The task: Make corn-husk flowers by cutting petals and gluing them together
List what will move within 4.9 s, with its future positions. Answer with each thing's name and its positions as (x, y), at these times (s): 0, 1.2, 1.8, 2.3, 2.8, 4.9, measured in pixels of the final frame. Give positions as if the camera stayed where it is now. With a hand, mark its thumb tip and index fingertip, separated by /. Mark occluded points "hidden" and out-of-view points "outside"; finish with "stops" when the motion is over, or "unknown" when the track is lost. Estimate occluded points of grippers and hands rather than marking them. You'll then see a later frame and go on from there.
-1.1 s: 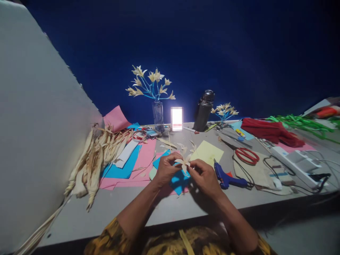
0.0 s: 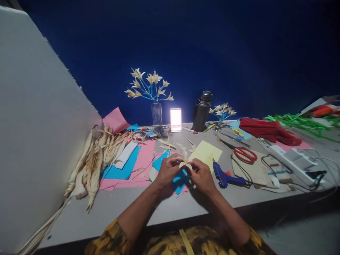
small corn-husk flower: (185, 164) (184, 161) (184, 159) (196, 152) (223, 153) (172, 142)
left hand: (188, 165)/(186, 167) (186, 163)/(184, 168) (187, 163)/(184, 168) (185, 162)/(184, 164) (168, 154)/(169, 152) (176, 151)/(171, 153)
right hand: (185, 166)/(187, 171) (189, 169)/(186, 170) (186, 166)/(187, 171) (195, 161)/(195, 164) (217, 163)/(216, 168) (173, 148)/(175, 151)

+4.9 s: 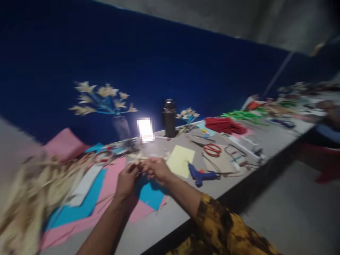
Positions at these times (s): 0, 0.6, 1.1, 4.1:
small corn-husk flower: (139, 158) (141, 164) (137, 162) (146, 171)
left hand: (144, 166)/(141, 169) (144, 168)/(142, 171) (141, 167)/(142, 167) (149, 176)/(146, 173)
right hand: (141, 164)/(145, 167) (143, 169)/(147, 169) (139, 171)/(143, 173) (220, 181)/(220, 185)

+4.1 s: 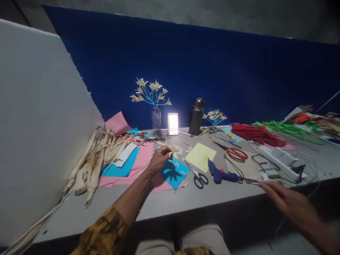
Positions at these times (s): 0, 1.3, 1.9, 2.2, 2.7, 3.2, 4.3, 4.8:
small corn-husk flower: (174, 151) (175, 147) (173, 131) (178, 130) (176, 138) (181, 143) hidden (181, 132)
left hand: (177, 155)/(174, 153) (175, 154)/(171, 156) (169, 135)/(168, 137) (175, 137)/(172, 141) (177, 144)/(174, 144) (180, 147)/(178, 148) unknown
right hand: (244, 178)/(243, 184) (178, 159)/(177, 161) (174, 166)/(173, 168) (174, 168)/(171, 169) (178, 163)/(176, 160) (176, 161)/(176, 165) (175, 163)/(176, 166) (196, 194)/(194, 200)

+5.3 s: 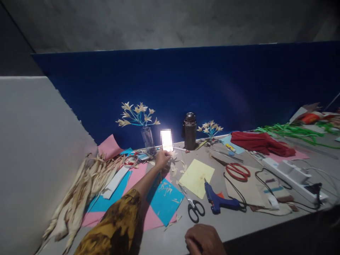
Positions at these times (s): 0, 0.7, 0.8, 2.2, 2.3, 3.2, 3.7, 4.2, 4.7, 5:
cut corn-husk petal: hidden hidden hidden hidden hidden (167, 184) (161, 196) (162, 187) (166, 195) (170, 199)
left hand: (169, 158)/(170, 158) (170, 156)/(171, 157) (171, 156)/(171, 157) (152, 173)/(152, 175) (158, 174)/(157, 174) (166, 177)/(161, 184) (160, 188)/(159, 193) (158, 187)/(156, 191) (165, 193)/(164, 198) (168, 200)/(166, 201)

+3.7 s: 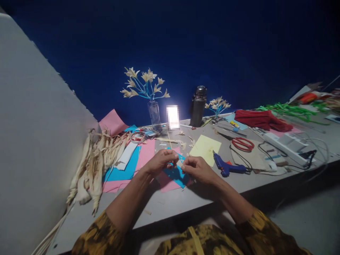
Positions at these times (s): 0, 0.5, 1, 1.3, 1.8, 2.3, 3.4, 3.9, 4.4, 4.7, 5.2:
cut corn-husk petal: (180, 163) (179, 155) (184, 162) (187, 165) (186, 169) (185, 171) (188, 170) (189, 168) (187, 158) (184, 161) (183, 162)
left hand: (180, 155)/(177, 160) (177, 155)/(173, 159) (184, 160)/(181, 165) (187, 166)/(182, 167) (162, 151)/(164, 151) (168, 157)/(168, 160) (158, 150)/(160, 149) (172, 162)/(172, 163) (180, 160)/(177, 163) (184, 165)/(180, 166) (185, 165)/(182, 167)
right hand: (181, 167)/(185, 172) (184, 160)/(184, 160) (184, 161)/(187, 168) (188, 164)/(191, 172) (188, 168)/(189, 176) (186, 171)/(187, 178) (190, 171)/(187, 176) (192, 169)/(190, 173) (191, 159)/(189, 162) (186, 159)/(186, 162) (185, 160)/(185, 164)

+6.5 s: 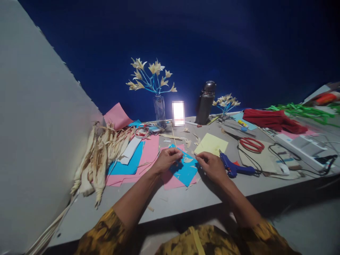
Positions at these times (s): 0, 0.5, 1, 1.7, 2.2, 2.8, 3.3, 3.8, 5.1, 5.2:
cut corn-husk petal: (188, 160) (187, 160) (187, 160) (180, 142) (175, 144) (175, 145) (174, 145) (177, 143) stops
left hand: (185, 153)/(181, 158) (181, 150)/(177, 154) (182, 152)/(178, 155) (178, 146)/(176, 149) (175, 145)/(173, 148) (174, 146)/(173, 149) (176, 146)/(173, 148) stops
right hand: (198, 158)/(195, 160) (191, 161)/(192, 161) (190, 161)/(189, 159) (182, 143)/(184, 146) (177, 143)/(178, 146) (175, 143)/(177, 146) (173, 144)/(175, 147) (179, 142)/(180, 145) (176, 144)/(179, 147) (176, 145)/(179, 146)

